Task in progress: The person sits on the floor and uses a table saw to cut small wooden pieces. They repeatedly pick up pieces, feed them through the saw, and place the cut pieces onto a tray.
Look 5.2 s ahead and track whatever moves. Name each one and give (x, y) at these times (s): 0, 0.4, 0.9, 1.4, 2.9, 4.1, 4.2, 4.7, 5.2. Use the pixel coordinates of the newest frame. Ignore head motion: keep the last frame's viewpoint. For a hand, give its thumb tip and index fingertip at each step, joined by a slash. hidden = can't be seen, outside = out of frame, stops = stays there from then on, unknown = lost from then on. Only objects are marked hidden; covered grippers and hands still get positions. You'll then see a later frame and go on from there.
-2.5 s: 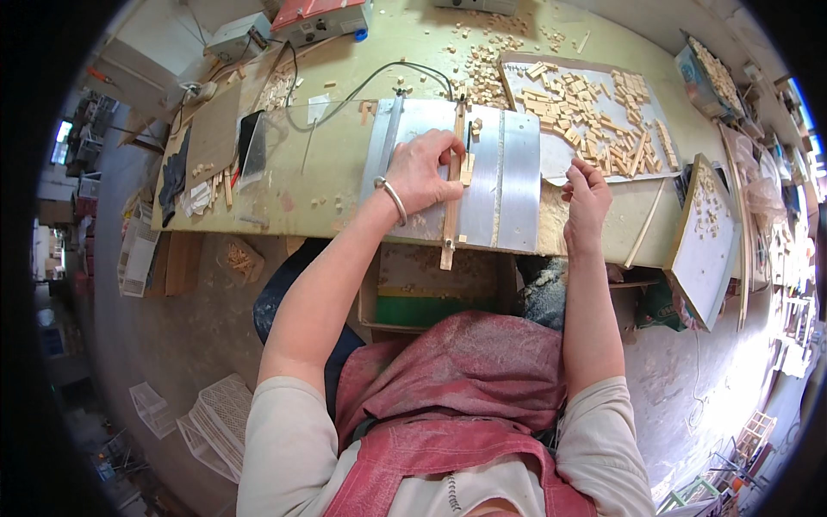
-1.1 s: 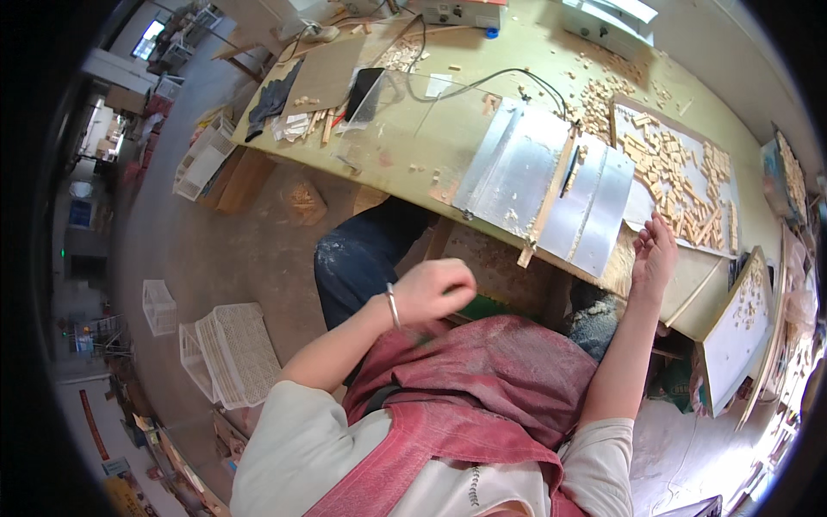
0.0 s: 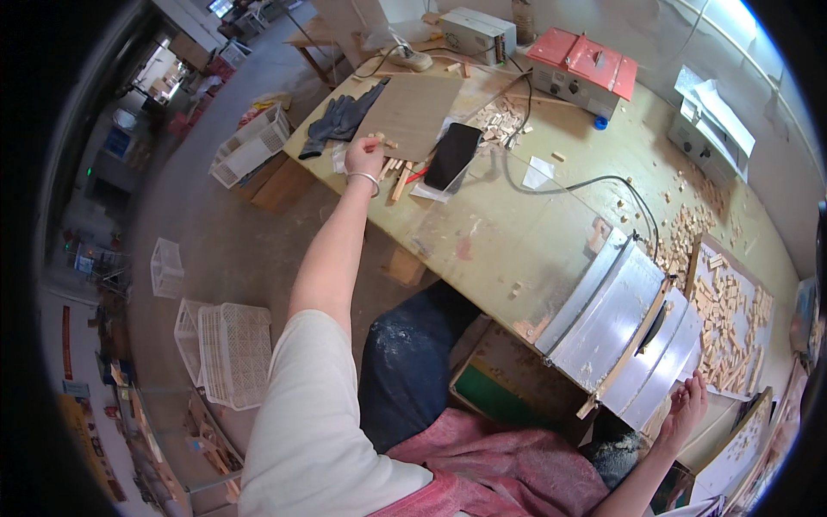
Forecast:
row of small wooden blocks: hidden hidden hidden hidden (678, 358) (678, 358) (680, 356) (682, 365) (651, 406)
left hand: (381, 146)/(376, 141) (381, 198)/(380, 187) (383, 273)/(380, 252) (385, 271)/(382, 250) (388, 276)/(387, 255) (389, 277)/(389, 259) (391, 277)/(390, 259) (418, 285)/(415, 268) (420, 275)/(418, 264)
right hand: (697, 379)/(698, 370) (694, 375)/(697, 367) (693, 369)/(697, 366) (692, 369)/(696, 366) (703, 347)/(706, 350) (692, 352)/(696, 356) (689, 355)/(695, 357) (686, 370)/(698, 362) (642, 403)/(657, 394)

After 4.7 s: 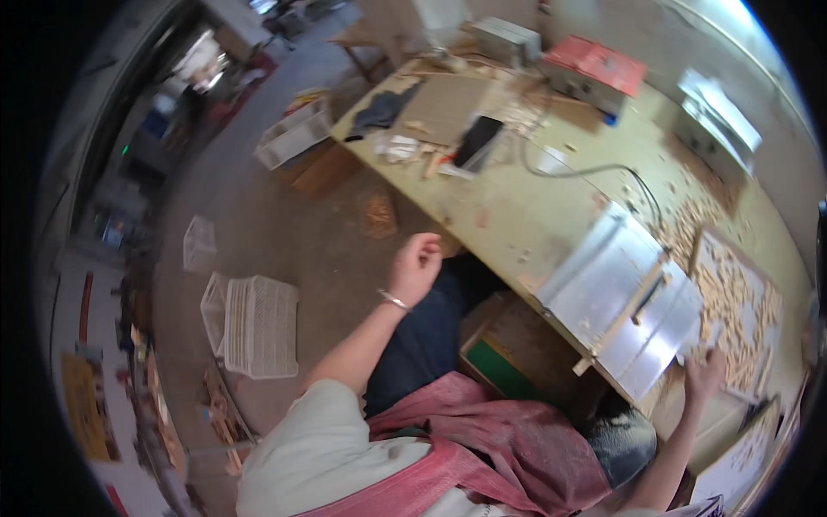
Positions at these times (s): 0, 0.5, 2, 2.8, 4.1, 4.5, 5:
row of small wooden blocks: (689, 355) (651, 382) (614, 331) (610, 330) (610, 327) stops
left hand: (435, 252)/(434, 238) (439, 246)/(438, 237) (596, 349)/(612, 318) (597, 342)/(618, 318) (602, 336)/(619, 308) (612, 330)/(625, 316) (616, 324)/(627, 318)
right hand: (693, 360)/(705, 352) (641, 377)/(656, 368) (590, 353)/(642, 326) (593, 362)/(636, 328) (612, 352)/(629, 324) stops

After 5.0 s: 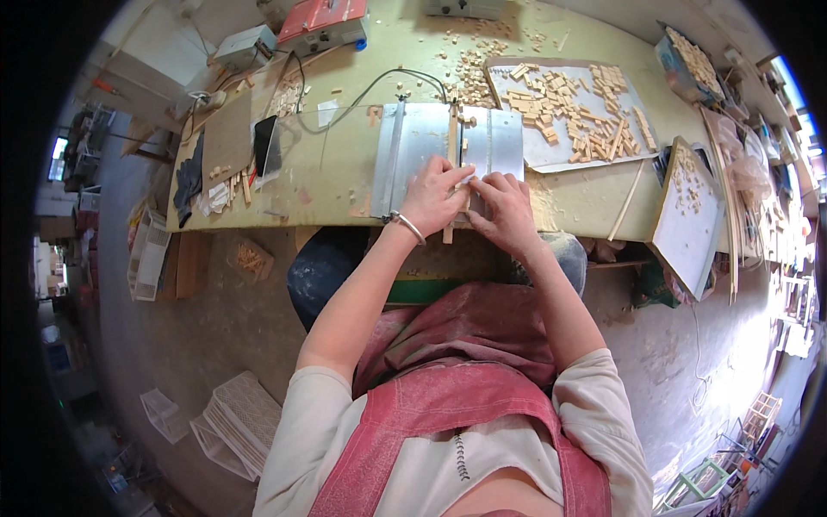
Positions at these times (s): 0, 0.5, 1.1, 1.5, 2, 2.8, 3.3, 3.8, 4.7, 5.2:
row of small wooden blocks: (461, 190) (465, 188) (461, 185) (463, 176) (464, 163) (474, 176) (459, 189) (460, 176) (462, 154) (459, 171)
left hand: (459, 188)/(465, 177) (463, 191)/(467, 176) (453, 197)/(451, 172) (454, 187)/(452, 164) (456, 174)/(454, 152) (454, 209)/(451, 185) (452, 202)/(450, 178) (453, 188)/(451, 164) (454, 164)/(451, 142) (448, 190)/(448, 170)
right hand: (474, 214)/(472, 183) (474, 213)/(472, 184) (473, 200)/(469, 172) (473, 193)/(470, 165) (475, 178)/(471, 152) (481, 192)/(481, 169) (468, 202)/(466, 178) (469, 192)/(469, 189) (470, 170)/(471, 168) (555, 189)/(556, 185)

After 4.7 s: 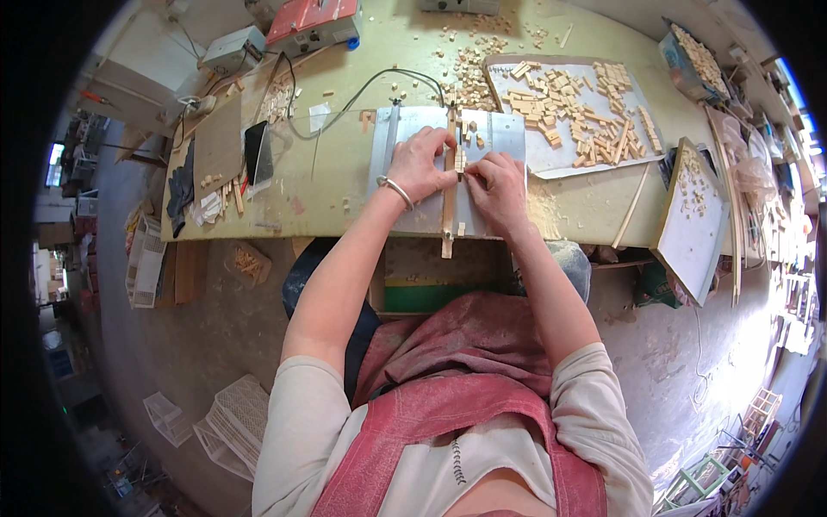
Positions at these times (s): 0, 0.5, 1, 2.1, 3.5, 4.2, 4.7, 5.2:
long thin wooden stick: (631, 207) (631, 207) (632, 205) (525, 187) (638, 195) (639, 204) stops
row of small wooden blocks: (460, 160) (457, 179) (458, 203) hidden hidden hidden hidden hidden
left hand: (452, 170)/(449, 147) (446, 198)/(445, 177) (450, 196)/(449, 182) (315, 277)/(315, 266) stops
right hand: (469, 177)/(471, 175) (558, 196)/(559, 192) (624, 224)/(634, 224) (584, 203)/(584, 202) (617, 205)/(623, 196) (553, 143)/(553, 139) (550, 155)/(543, 149) (544, 160)/(553, 156)

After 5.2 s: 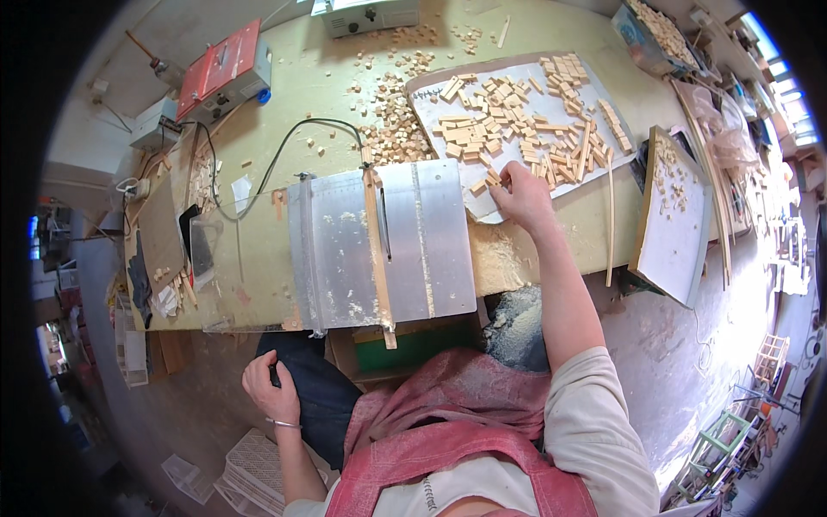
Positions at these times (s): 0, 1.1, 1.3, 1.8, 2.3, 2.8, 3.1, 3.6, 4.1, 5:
stack of small wooden blocks: (488, 182) (484, 186) (488, 185) (487, 188) (487, 191) (488, 188) (492, 185) (466, 258) (419, 284) (419, 284)
right hand: (495, 189)/(506, 180) (492, 173)/(493, 168) (495, 168)/(495, 170) (479, 198)/(490, 200) (488, 164)/(492, 162) (494, 177)/(494, 168) (492, 196)/(498, 174) (464, 265)/(464, 237) (490, 205)/(488, 193) (484, 247)/(484, 240)

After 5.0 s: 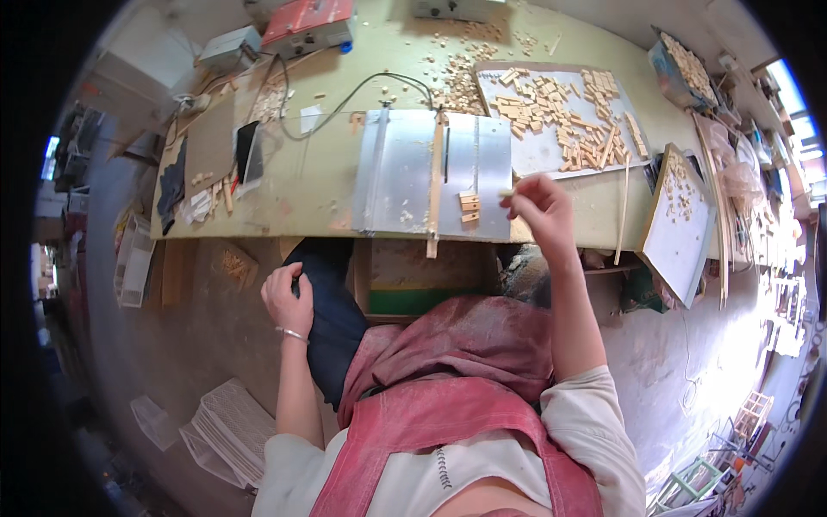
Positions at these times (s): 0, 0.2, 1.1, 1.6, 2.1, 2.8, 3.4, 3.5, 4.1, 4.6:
stack of small wooden blocks: (469, 207) (469, 207) (469, 207) (469, 207) (469, 207) (447, 209) stops
single small wooden block: (508, 194) (471, 221) hidden hidden hidden (451, 219) (445, 223) (445, 223) (445, 223) hidden
left hand: (302, 277)/(300, 268) (299, 280)/(298, 273) (312, 261)/(310, 256) (314, 259)/(311, 256) (300, 276)/(298, 269) (382, 249)/(381, 233) (442, 227)/(441, 192) stops
right hand: (521, 189)/(521, 183) (486, 226)/(488, 221) (500, 174)/(502, 171) (505, 177)/(503, 169) (477, 199)/(487, 192) (457, 224)/(460, 188) (461, 226)/(461, 199) (463, 227)/(463, 204) (461, 229)/(456, 201) (449, 239)/(441, 215)

